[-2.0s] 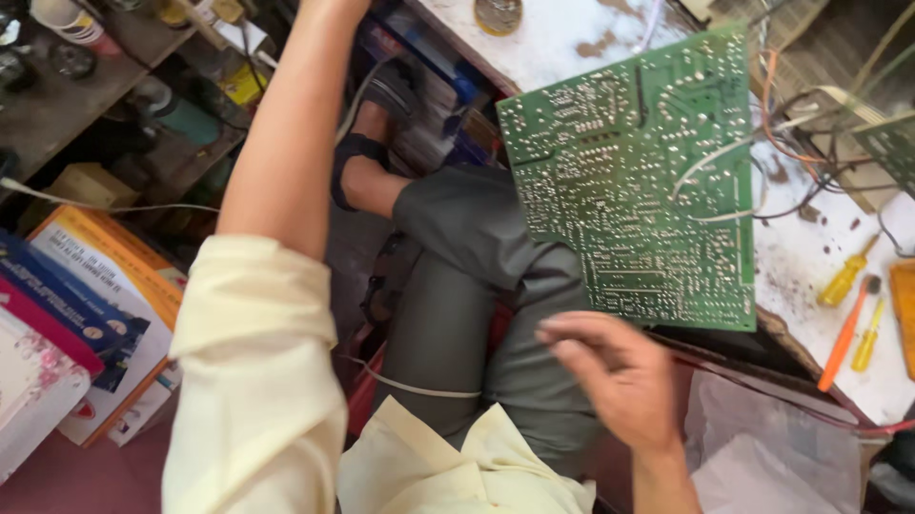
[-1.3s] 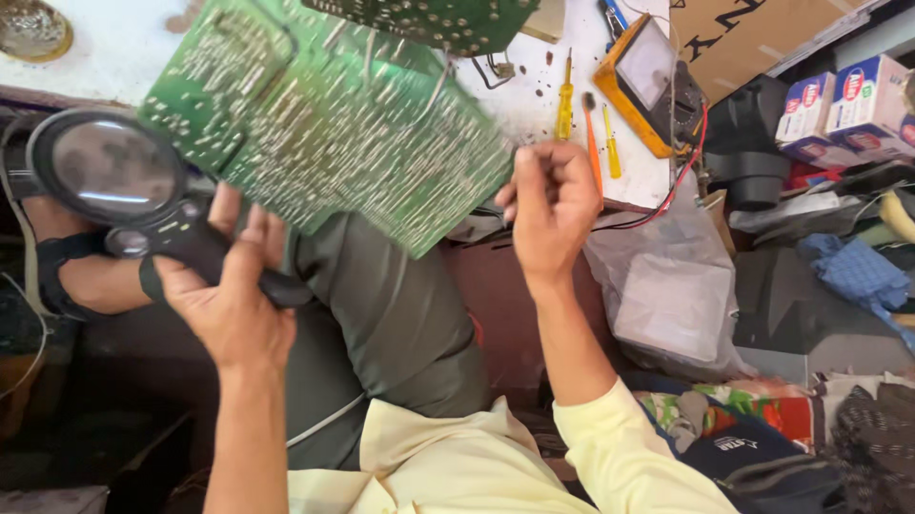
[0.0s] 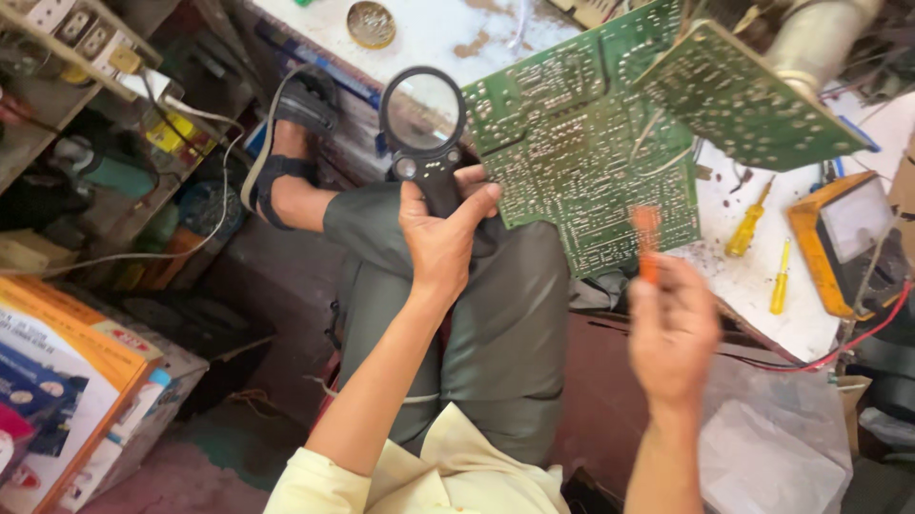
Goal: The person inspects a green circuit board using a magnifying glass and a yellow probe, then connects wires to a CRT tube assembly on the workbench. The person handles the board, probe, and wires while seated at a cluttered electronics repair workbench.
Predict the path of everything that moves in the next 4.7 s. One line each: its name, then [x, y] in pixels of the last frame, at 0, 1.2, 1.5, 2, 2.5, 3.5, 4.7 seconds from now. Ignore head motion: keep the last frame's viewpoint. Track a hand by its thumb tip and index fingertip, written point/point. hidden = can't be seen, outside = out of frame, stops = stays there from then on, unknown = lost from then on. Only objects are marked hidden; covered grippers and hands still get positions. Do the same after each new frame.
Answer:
black magnifying glass: [426, 140] [408, 123] [411, 126] [399, 131] [401, 130] [390, 109] [507, 191]
orange toothbrush: [648, 260] [648, 12] [584, 41] [588, 34] [627, 5] [590, 271] [625, 238]
large green circuit board: [589, 146] [567, 130] [562, 133] [553, 132] [555, 130] [575, 145] [549, 135]
left hand: [494, 190]/[461, 165] [474, 173]/[437, 150] [475, 171]/[437, 148] [465, 173]/[427, 153] [466, 176]/[429, 154] [465, 150]/[424, 127] [488, 237]/[502, 217]
right hand: [644, 286]/[660, 259] [632, 68]/[626, 63] [618, 69]/[618, 57] [621, 71]/[624, 63] [636, 49]/[634, 56] [612, 273]/[618, 264] [652, 252]/[657, 251]

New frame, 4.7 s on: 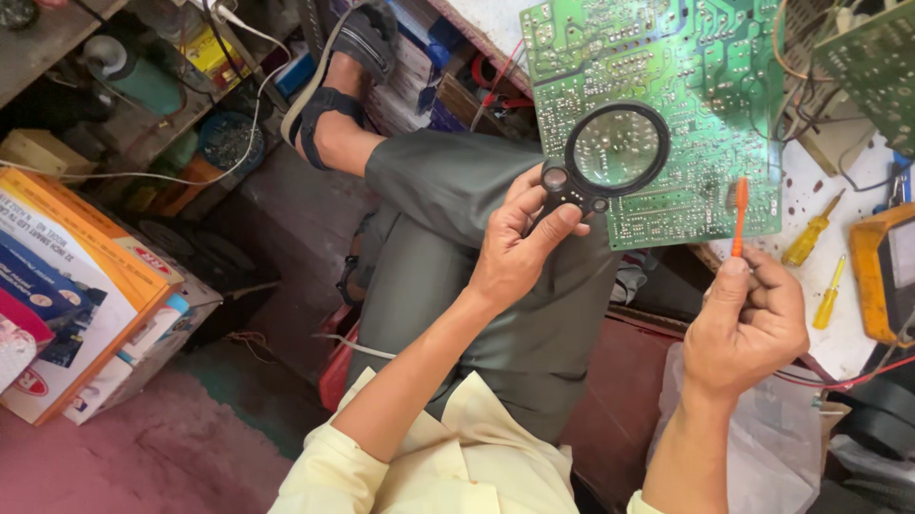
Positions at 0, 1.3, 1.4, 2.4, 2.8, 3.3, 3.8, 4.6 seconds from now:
black magnifying glass: [600, 166] [599, 165] [596, 164] [617, 158] [614, 166] [609, 180] stops
orange toothbrush: [739, 234] [863, 288] [866, 290] [866, 313] [855, 310] stops
slim yellow screwdriver: [828, 297] [828, 297] [828, 297] [863, 307] [890, 307] [623, 175] [612, 163] [612, 164]
left hand: [571, 210]/[585, 192] [568, 213]/[585, 191] [565, 211]/[583, 188] [583, 207]/[600, 188] [587, 216]/[598, 192] [579, 229]/[588, 200] stops
right hand: [734, 258]/[736, 259] [857, 334]/[866, 319] [859, 336]/[866, 321] [848, 354]/[854, 340] [891, 354]/[895, 345] [640, 214]/[653, 209] [620, 202]/[631, 196] [627, 201]/[635, 213]

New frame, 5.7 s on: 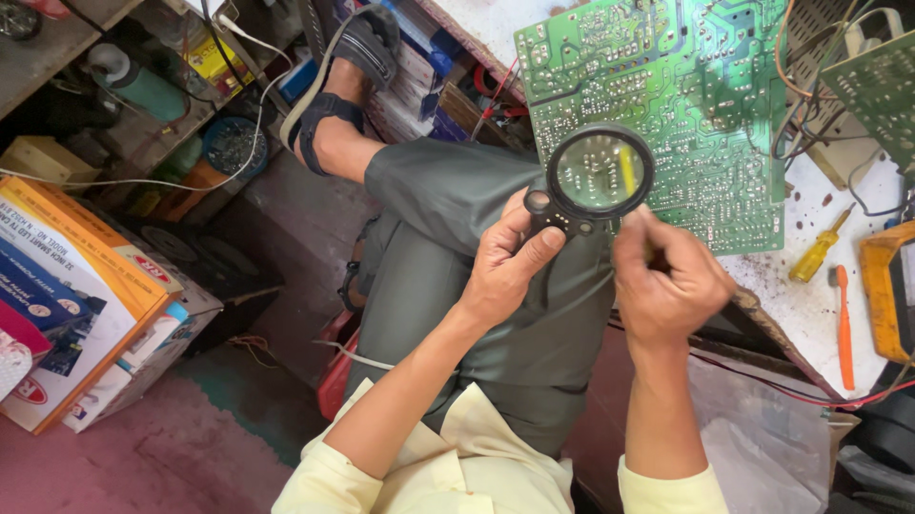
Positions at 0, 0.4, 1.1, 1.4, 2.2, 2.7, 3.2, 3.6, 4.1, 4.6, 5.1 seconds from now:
black magnifying glass: [585, 190] [572, 187] [546, 193] [395, 206] [247, 235] [450, 193] [590, 184] stops
slim yellow screwdriver: [628, 174] [841, 265] [779, 261] stops
yellow soldering iron probe: hidden hidden hidden hidden outside [753, 249] [731, 285] [681, 246] [674, 233] stops
left hand: [558, 238]/[572, 213] [546, 233]/[562, 220] [517, 236]/[533, 220] [386, 233]/[410, 230] [245, 262]/[268, 252] [434, 236]/[444, 233] [559, 229]/[571, 205] stops
right hand: [635, 216]/[644, 217] [834, 297]/[837, 280] [824, 296]/[827, 290] [508, 150]/[497, 134] outside [825, 283]/[768, 238] [760, 306]/[752, 303] [705, 253]/[700, 250] [704, 233]/[693, 235] [705, 228]/[690, 233] [710, 225]/[695, 230]

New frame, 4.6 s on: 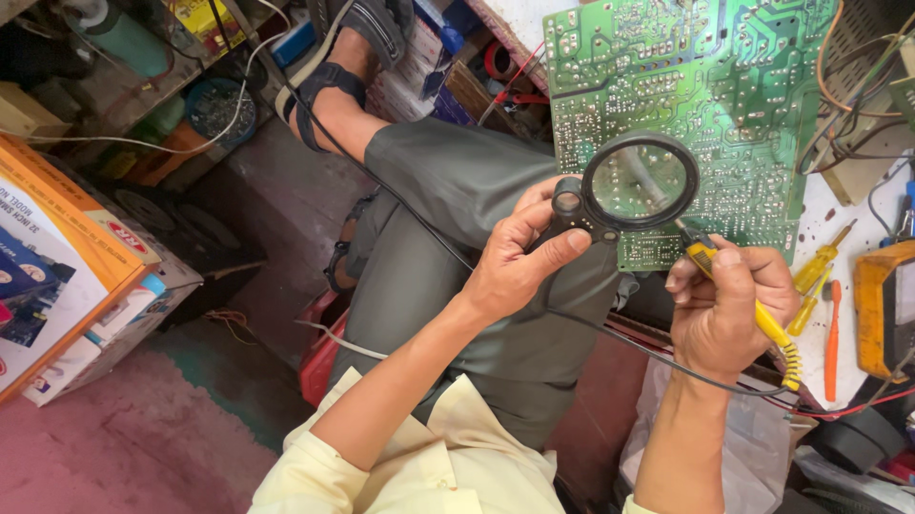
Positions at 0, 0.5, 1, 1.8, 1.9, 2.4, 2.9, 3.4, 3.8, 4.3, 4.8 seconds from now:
yellow soldering iron probe: [701, 253] [704, 252] [703, 251] [701, 254] [707, 257] [704, 258] [707, 263] [706, 262] [706, 261] [709, 262] [722, 276]
right hand: [734, 257]/[717, 259] [740, 254]/[722, 257] [739, 253]/[721, 256] [735, 255]/[716, 259] [742, 258]/[726, 261] [740, 258]/[721, 262] [745, 265]/[724, 268] [740, 263]/[719, 267] [738, 261]/[719, 264] [746, 265]/[724, 269] [758, 285]/[740, 286]

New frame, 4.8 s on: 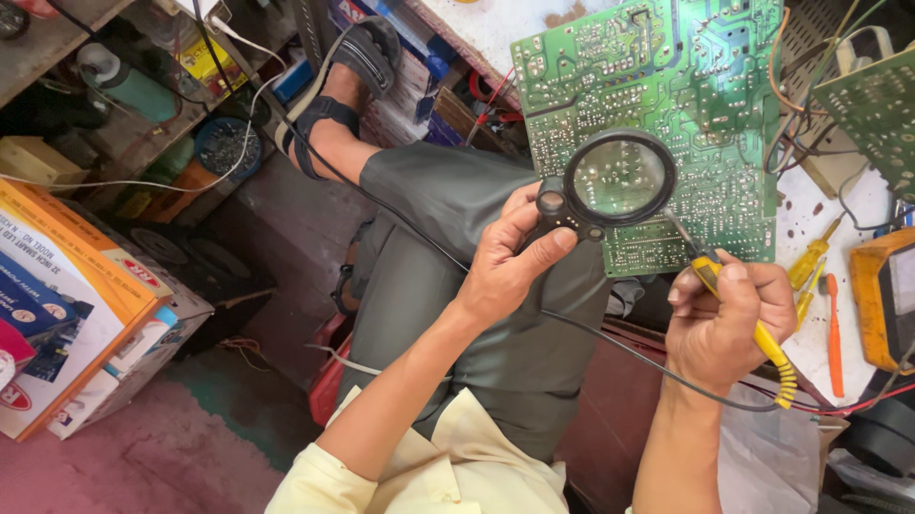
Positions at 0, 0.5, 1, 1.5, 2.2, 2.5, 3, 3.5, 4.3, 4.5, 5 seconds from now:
black magnifying glass: [602, 193] [627, 199] [612, 196] [611, 192] [622, 175] [631, 180] [641, 202] [635, 208] [603, 228] [596, 229] [588, 229]
yellow soldering iron probe: [705, 267] [719, 281] [712, 282] [713, 284] [724, 290] [729, 292] [733, 297] [730, 301] [723, 302] stops
left hand: [568, 240]/[580, 221] [586, 246]/[599, 222] [579, 244]/[591, 216] [578, 237]/[590, 209] [585, 224]/[597, 194] [592, 229]/[605, 201] [603, 247]/[614, 222] [597, 254]/[609, 230] [574, 269]/[587, 243] [568, 270]/[579, 246] [559, 270]/[572, 251]
right hand: [740, 273]/[723, 275] [752, 283]/[736, 287] [746, 288]/[731, 290] [748, 290]/[732, 290] [759, 297]/[742, 297] [764, 301]/[746, 303] [771, 310]/[753, 314] [769, 314]/[750, 319] [761, 316]/[741, 317] [755, 315]/[738, 318] [752, 314]/[735, 317]

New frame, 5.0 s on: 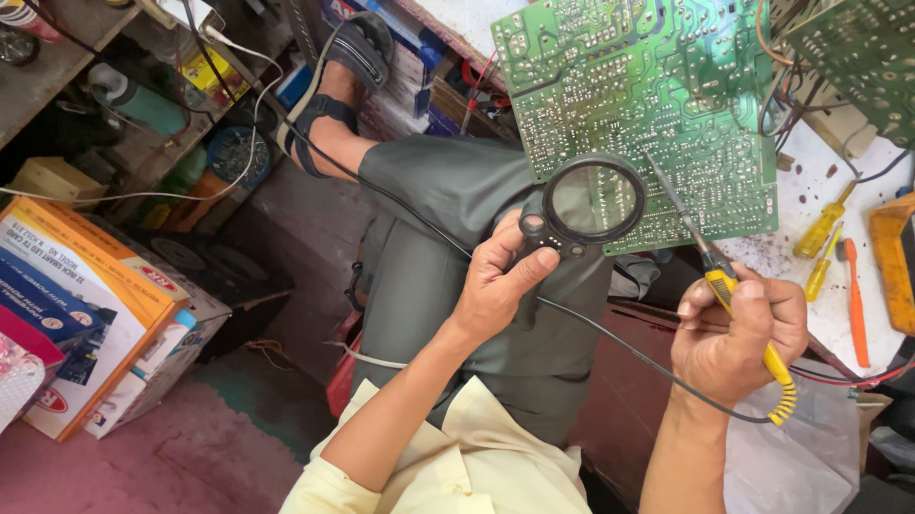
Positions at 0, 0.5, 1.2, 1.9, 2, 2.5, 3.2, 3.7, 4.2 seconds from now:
black magnifying glass: [579, 214] [558, 208] [553, 207] [538, 170] [538, 170] [547, 158] [589, 114] [589, 105] [608, 89]
left hand: [553, 258]/[565, 238] [537, 250]/[550, 233] [531, 248]/[544, 232] [515, 215]/[532, 201] [517, 213]/[533, 199] [522, 206]/[540, 192] [560, 168]/[577, 145] [560, 160]/[577, 135] [575, 149]/[592, 120]
right hand: [755, 288]/[739, 293] [757, 284]/[740, 293] [756, 282]/[739, 294] [756, 286]/[738, 296] [754, 286]/[740, 295] [757, 283]/[740, 293] [769, 279]/[748, 280] stops

